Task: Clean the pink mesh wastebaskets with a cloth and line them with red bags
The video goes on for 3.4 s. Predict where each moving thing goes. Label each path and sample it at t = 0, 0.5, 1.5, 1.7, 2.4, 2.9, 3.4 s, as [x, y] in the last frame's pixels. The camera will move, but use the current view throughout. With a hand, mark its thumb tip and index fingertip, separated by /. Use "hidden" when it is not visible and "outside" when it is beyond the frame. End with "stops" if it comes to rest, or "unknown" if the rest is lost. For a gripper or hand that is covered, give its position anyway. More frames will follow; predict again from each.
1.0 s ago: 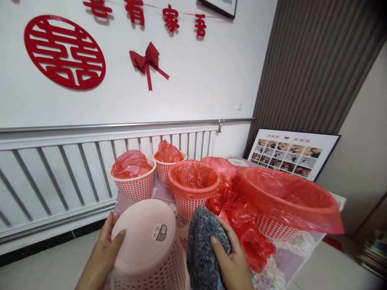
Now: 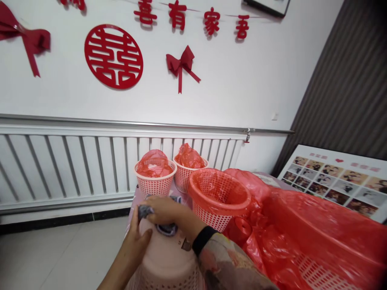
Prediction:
pale pink mesh wastebasket with sticker: [166, 254] [167, 257] [168, 272] [166, 271] [166, 259] [169, 268] [171, 273]
gray and purple cleaning cloth: [160, 217] [184, 204] [168, 232] [167, 218] [176, 263] [173, 207] [190, 249]
left hand: [149, 224]/[135, 205] [149, 225]/[135, 206] [169, 242]/[169, 205] [166, 220]/[167, 201] [169, 264]/[173, 245] [170, 204]/[168, 200] [186, 245]/[191, 231]
right hand: [149, 217]/[139, 208] [180, 198]/[177, 184] [184, 205]/[178, 203] [184, 207]/[177, 204] [186, 209]/[178, 205] [186, 207]/[179, 207] [179, 204]/[179, 208]

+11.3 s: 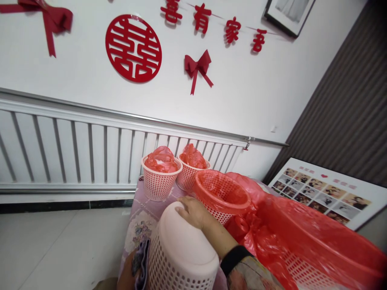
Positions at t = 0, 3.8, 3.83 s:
gray and purple cleaning cloth: [141, 263] [154, 264] [156, 260]
left hand: [146, 261]/[143, 250] [151, 258]/[149, 243] [151, 258]/[149, 243]
right hand: [176, 208]/[175, 201] [182, 207]/[187, 200] [182, 207]/[187, 200]

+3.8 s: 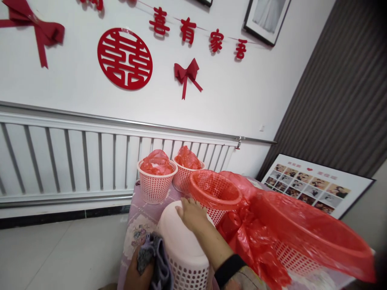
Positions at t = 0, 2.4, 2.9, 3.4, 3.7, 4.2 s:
pale pink mesh wastebasket with sticker: [183, 251] [183, 250] [182, 251] [184, 248] [189, 245] [186, 249]
gray and purple cleaning cloth: [154, 259] hidden hidden [154, 261] [168, 244] [152, 269]
right hand: [177, 206]/[182, 200] [177, 208]/[181, 202] [171, 211]/[169, 201] [183, 206]/[188, 197] [184, 206]/[188, 198] [183, 206]/[185, 196]

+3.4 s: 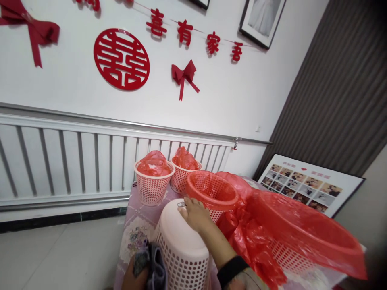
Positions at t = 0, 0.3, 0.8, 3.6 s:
gray and purple cleaning cloth: [151, 264] [165, 247] [149, 272] [145, 261]
left hand: [148, 262]/[146, 252] [159, 241]/[150, 226] [151, 270]/[149, 255] [147, 256]/[148, 246]
right hand: [180, 208]/[185, 198] [180, 208]/[185, 199] [180, 207]/[182, 197] [184, 222]/[189, 209]

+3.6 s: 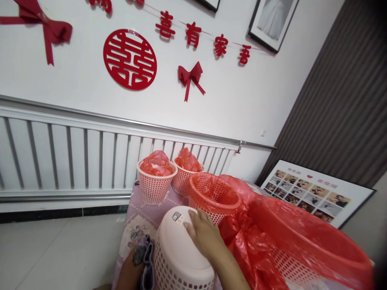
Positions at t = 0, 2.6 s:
pale pink mesh wastebasket with sticker: [183, 256] [195, 258]
gray and purple cleaning cloth: [145, 259] [156, 238]
left hand: [147, 255]/[147, 245] [161, 230]/[152, 216]
right hand: [186, 223]/[190, 211] [189, 234]/[187, 216]

